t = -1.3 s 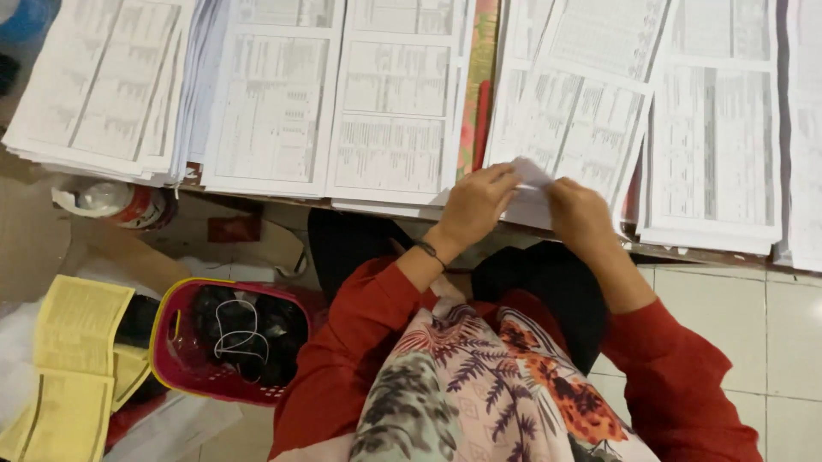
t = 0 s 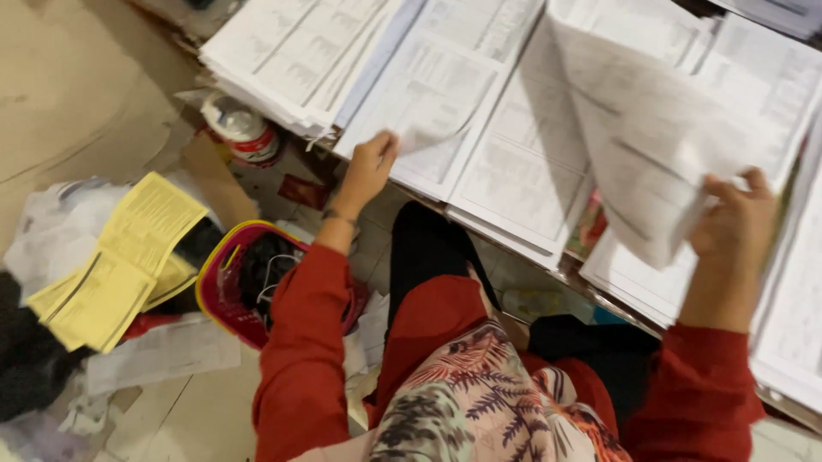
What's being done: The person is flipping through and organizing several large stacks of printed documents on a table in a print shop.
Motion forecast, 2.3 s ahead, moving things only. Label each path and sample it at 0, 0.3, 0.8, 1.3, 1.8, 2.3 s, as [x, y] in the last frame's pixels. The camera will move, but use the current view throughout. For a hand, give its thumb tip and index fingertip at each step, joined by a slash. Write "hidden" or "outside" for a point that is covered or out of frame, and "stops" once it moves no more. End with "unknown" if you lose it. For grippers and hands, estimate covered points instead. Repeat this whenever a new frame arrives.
bunch of printed sheets: [652, 135] [712, 88] [589, 109] [551, 149] [471, 171] [430, 113]
single printed form sheet: [450, 64] [489, 66] [480, 182] hidden hidden hidden
left hand: [400, 150]/[404, 146] [477, 178]/[487, 167] [450, 251]/[432, 223] [427, 225]/[430, 219] [311, 194]/[312, 167] [259, 36]/[272, 35]
right hand: [706, 181]/[736, 174] [782, 144]/[794, 132] [496, 196]/[473, 179] [458, 253]/[445, 198] [741, 187]/[730, 182] [635, 204]/[637, 193]

